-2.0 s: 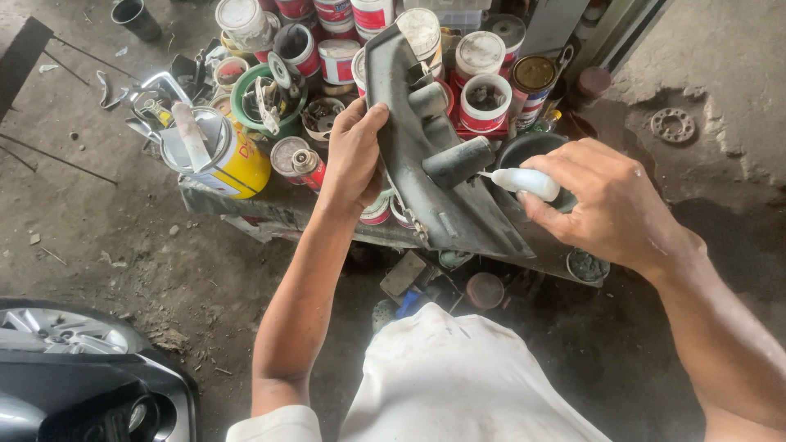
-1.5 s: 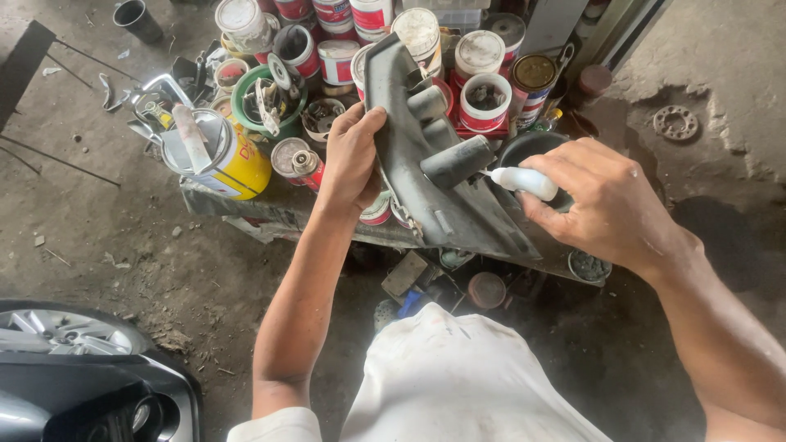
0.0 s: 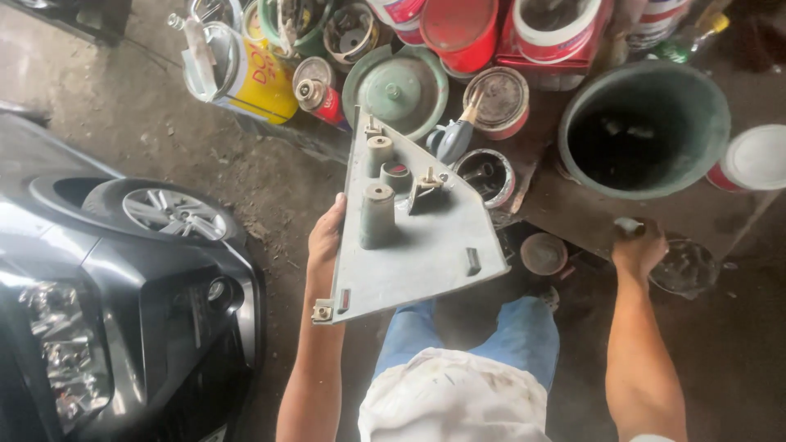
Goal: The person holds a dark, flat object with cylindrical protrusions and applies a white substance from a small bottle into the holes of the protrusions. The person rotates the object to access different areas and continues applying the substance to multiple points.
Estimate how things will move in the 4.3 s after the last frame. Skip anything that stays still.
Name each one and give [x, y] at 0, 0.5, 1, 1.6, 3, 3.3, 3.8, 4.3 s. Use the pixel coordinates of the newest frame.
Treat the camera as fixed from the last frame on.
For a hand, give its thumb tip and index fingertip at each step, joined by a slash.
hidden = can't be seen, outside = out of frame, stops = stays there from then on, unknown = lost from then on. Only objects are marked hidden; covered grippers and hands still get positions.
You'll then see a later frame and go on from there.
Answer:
gray triangular plastic panel with cylindrical posts: [403, 221] [397, 235] [378, 256] [367, 242] [409, 216] [392, 222] [379, 231] [374, 234]
left hand: [339, 195]/[363, 195] [345, 204]/[368, 205] [347, 206]/[372, 204] [287, 238]/[305, 222] [349, 189]/[369, 205] [332, 186]/[355, 208] [324, 203]/[344, 225] [318, 204]/[337, 228]
right hand: [620, 224]/[634, 222] [611, 226]/[622, 222] [609, 227]/[620, 223] [612, 246]/[638, 233] [674, 294]/[685, 290] [427, 306]/[432, 281] [379, 312]/[378, 286] [365, 319]/[366, 287]

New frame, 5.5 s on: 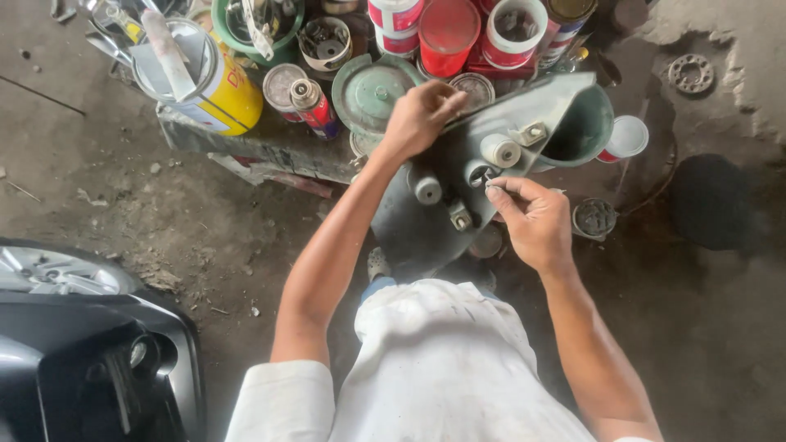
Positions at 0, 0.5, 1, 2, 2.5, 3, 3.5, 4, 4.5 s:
gray triangular plastic panel with cylindrical posts: [473, 166] [502, 141] [497, 140] [502, 128] [504, 142] [494, 150] [490, 146] [487, 145] [489, 136]
left hand: [460, 96]/[453, 100] [480, 226]/[455, 183] [460, 183]/[468, 178] [441, 207]/[406, 173] [391, 193]/[396, 182] [452, 190]/[437, 173] [465, 198]/[454, 198] stops
right hand: [488, 194]/[488, 187] [513, 172]/[517, 166] [502, 175]/[506, 168] [506, 167]/[512, 159] [518, 174]/[522, 167] [496, 193]/[500, 184] [491, 190]/[494, 179] [491, 189]/[494, 177] [490, 199]/[486, 175]

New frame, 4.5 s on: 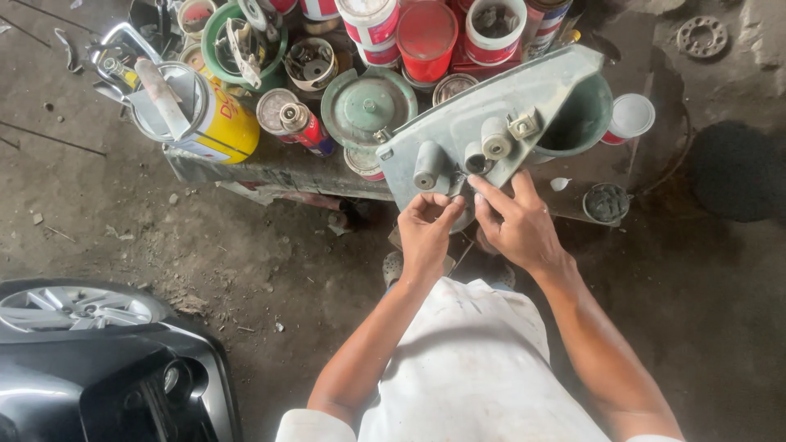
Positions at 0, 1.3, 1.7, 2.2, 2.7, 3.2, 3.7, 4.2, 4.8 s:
gray triangular plastic panel with cylindrical posts: [472, 138] [451, 153] [442, 171] [444, 169] [461, 158] [451, 151] [452, 152] [450, 147] [448, 146]
left hand: [459, 201]/[448, 204] [446, 210]/[437, 211] [456, 218]/[451, 223] [454, 221]/[448, 225] [459, 212]/[448, 217] [450, 210]/[439, 214] stops
right hand: [479, 201]/[472, 177] [617, 214]/[626, 206] [595, 200]/[603, 190] [621, 191]/[623, 188] [497, 200]/[496, 189] [464, 195]/[464, 183] [463, 194]/[462, 182] [465, 195]/[460, 181] [462, 197]/[455, 180]

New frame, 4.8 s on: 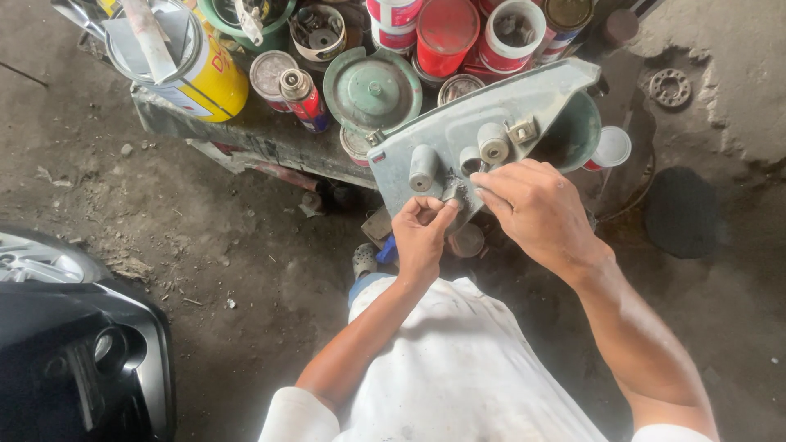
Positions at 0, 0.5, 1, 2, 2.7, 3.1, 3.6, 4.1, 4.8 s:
gray triangular plastic panel with cylindrical posts: [462, 142] [460, 135] [451, 130] [449, 126] [477, 146] [464, 163] [487, 166] [486, 141] [394, 141]
small white glue bottle: [538, 197] [538, 197] [538, 197] [538, 197] [538, 197] [531, 200] [580, 203] [543, 148] [425, 184]
left hand: [452, 203]/[440, 208] [451, 200]/[440, 206] [446, 196]/[436, 201] [443, 191]/[432, 196] [469, 207]/[457, 214] [475, 222]/[468, 230] [492, 220]/[484, 228] [474, 190]/[465, 197] [358, 163]/[354, 150]
right hand: [479, 196]/[476, 178] [473, 239]/[467, 175] [458, 238]/[456, 170] [531, 251]/[546, 219] [522, 286]/[518, 287] [521, 201]/[534, 195] [570, 209]/[567, 198] [534, 160]/[524, 143] [418, 195]/[430, 181]

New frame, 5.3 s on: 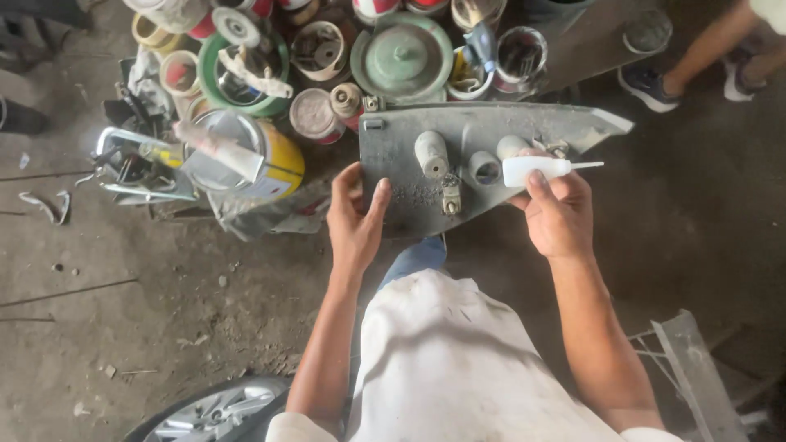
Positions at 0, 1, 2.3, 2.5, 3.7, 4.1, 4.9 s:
gray triangular plastic panel with cylindrical posts: [469, 160] [209, 240] [73, 135] [80, 131] [87, 119] [90, 113] [90, 112]
small white glue bottle: [538, 169] [232, 299] outside outside outside outside outside
left hand: [382, 186]/[366, 170] [150, 307]/[172, 300] [11, 187]/[38, 178] [25, 187]/[51, 179] [30, 177]/[59, 168] stops
right hand: [533, 178]/[528, 160] [288, 284]/[290, 245] outside/[10, 138] outside/[2, 137] outside/[2, 124] outside/[2, 122] outside

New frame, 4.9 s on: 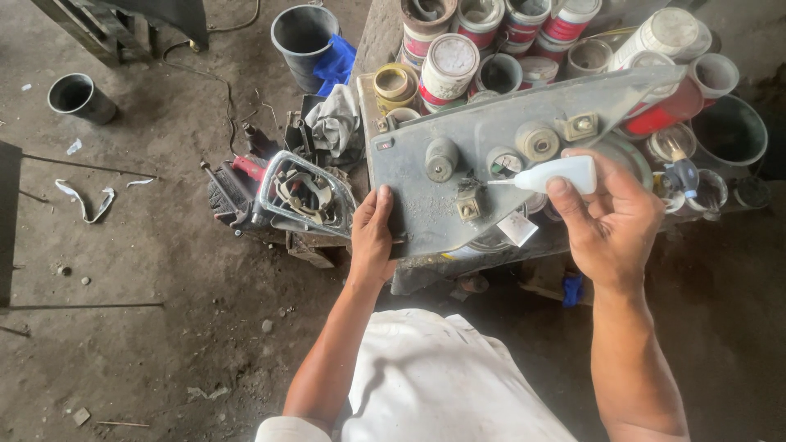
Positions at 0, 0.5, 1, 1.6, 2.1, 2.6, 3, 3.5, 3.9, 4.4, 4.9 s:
right hand: [555, 182]/[567, 155] [559, 188]/[571, 163] [558, 191]/[568, 168] [559, 186]/[570, 165] [558, 188]/[570, 170] [554, 187]/[567, 169] [554, 185]/[564, 169] [560, 186]/[570, 167] [564, 189]/[574, 169] [557, 194]/[570, 174] [556, 190]/[568, 173]

